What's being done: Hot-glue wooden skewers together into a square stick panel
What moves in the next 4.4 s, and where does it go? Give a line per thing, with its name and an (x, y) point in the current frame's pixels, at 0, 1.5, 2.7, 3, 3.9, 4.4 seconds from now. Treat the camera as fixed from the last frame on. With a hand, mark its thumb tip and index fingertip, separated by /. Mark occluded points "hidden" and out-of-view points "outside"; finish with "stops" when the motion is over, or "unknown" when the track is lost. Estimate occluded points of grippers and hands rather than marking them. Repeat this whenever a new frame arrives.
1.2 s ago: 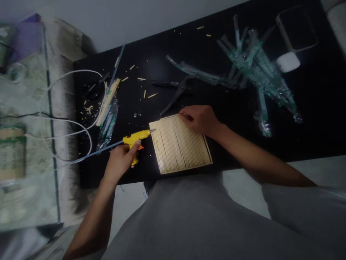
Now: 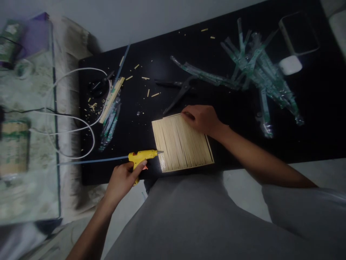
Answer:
yellow hot glue gun: (142, 157) (142, 162) (137, 135) (137, 139) (134, 144) (141, 149)
left hand: (147, 161)/(134, 179) (147, 167)/(135, 184) (142, 138)/(132, 155) (144, 144)/(131, 160) (140, 151)/(139, 153) (144, 156)/(143, 154)
right hand: (183, 114)/(183, 115) (183, 114)/(183, 115) (183, 114)/(183, 115) (183, 114)/(184, 115) (183, 115)/(183, 115) (170, 113)/(170, 116)

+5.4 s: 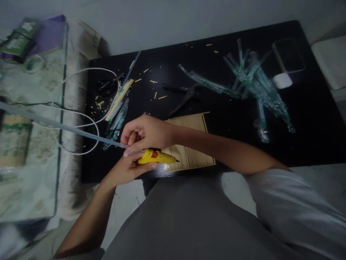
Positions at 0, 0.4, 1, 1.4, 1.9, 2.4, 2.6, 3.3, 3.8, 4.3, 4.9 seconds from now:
yellow hot glue gun: (155, 157) (140, 146) (140, 138) (140, 138) (141, 142) (142, 131) (142, 133) (145, 150) (146, 161) (147, 168) (141, 170)
left hand: (155, 166)/(155, 161) (145, 153)/(144, 155) (145, 141)/(143, 151) (143, 143)/(139, 153) (144, 148)/(137, 158) (144, 132)/(143, 147) (146, 136)/(144, 151) (149, 154)/(142, 170) (150, 166)/(143, 182) (149, 175)/(142, 186) (145, 177)/(144, 179)
right hand: (125, 158)/(124, 149) (158, 116)/(158, 123) (171, 121)/(183, 128) stops

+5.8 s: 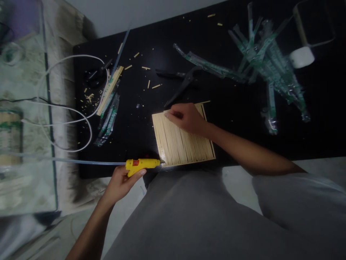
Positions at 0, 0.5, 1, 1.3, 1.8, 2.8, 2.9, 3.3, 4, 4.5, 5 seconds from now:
yellow hot glue gun: (141, 165) (143, 164) (143, 161) (141, 155) (139, 142) (127, 125) (128, 127) (135, 130) (138, 134) (140, 145) (143, 162)
left hand: (144, 170)/(143, 172) (147, 168)/(141, 181) (146, 163)/(140, 183) (145, 157)/(139, 177) (143, 144)/(135, 162) (132, 129)/(135, 145) (136, 132)/(138, 145) (139, 133)/(139, 144) (143, 135)/(140, 148) (144, 147)/(139, 163) (147, 166)/(139, 181)
right hand: (166, 114)/(179, 120) (166, 115)/(178, 120) (166, 114)/(179, 120) (166, 114)/(178, 120) (166, 114)/(179, 120) (167, 110)/(174, 118) (167, 109)/(173, 118) (166, 110)/(174, 118) (166, 116)/(175, 120) (168, 120)/(170, 120) (168, 120)/(170, 121)

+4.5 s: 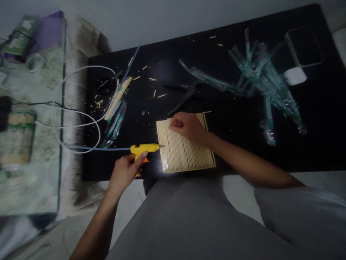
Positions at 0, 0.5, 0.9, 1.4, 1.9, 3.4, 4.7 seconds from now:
yellow hot glue gun: (143, 149) (146, 166) (146, 172) (144, 158) (143, 145) (142, 141) (138, 151)
left hand: (148, 152)/(142, 167) (149, 171)/(141, 185) (149, 178)/(140, 192) (149, 161)/(141, 178) (148, 148)/(140, 164) (147, 145)/(139, 160) (142, 158)/(139, 168)

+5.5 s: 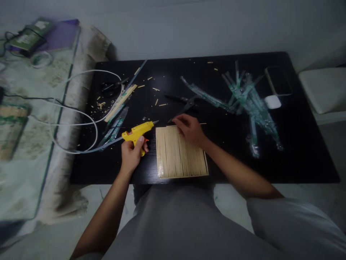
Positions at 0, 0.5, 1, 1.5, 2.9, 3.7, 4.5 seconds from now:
yellow hot glue gun: (137, 133) (137, 132) (138, 132) (139, 132) (137, 132) (135, 116) (127, 113)
left hand: (144, 136)/(146, 147) (144, 136)/(147, 147) (145, 137)/(146, 147) (145, 137)/(147, 147) (144, 135)/(146, 147) (155, 125)/(153, 123) (149, 122)/(142, 124)
right hand: (174, 120)/(174, 123) (173, 124)/(172, 124) (180, 129)/(177, 130) (186, 131)/(186, 127) (191, 134)/(192, 129) (197, 129)/(185, 121) (191, 139)/(189, 138)

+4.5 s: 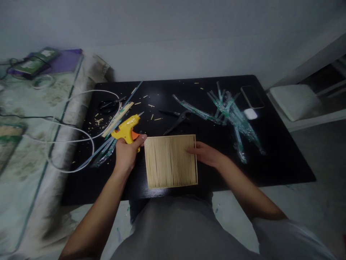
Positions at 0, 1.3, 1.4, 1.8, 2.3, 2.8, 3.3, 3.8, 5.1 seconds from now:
yellow hot glue gun: (126, 129) (114, 121) (118, 123) (111, 137) (122, 141) (130, 150) stops
square wooden skewer panel: (171, 161) (168, 158) (170, 162) (177, 149) (182, 159) (183, 160) (185, 163) (185, 156) (179, 160)
left hand: (146, 135)/(140, 138) (141, 131)/(134, 131) (143, 133)/(138, 132) (121, 137)/(130, 140) (125, 140)/(137, 150) (133, 151)/(138, 159) (135, 151)/(140, 158) (135, 151)/(140, 158) (138, 152)/(137, 161)
right hand: (185, 150)/(183, 149) (177, 142)/(171, 133) (176, 147)/(173, 143) (204, 145)/(197, 136) (195, 158)/(190, 151) (200, 158)/(193, 149) (200, 160)/(194, 153) (202, 154)/(194, 147) (193, 158)/(197, 151)

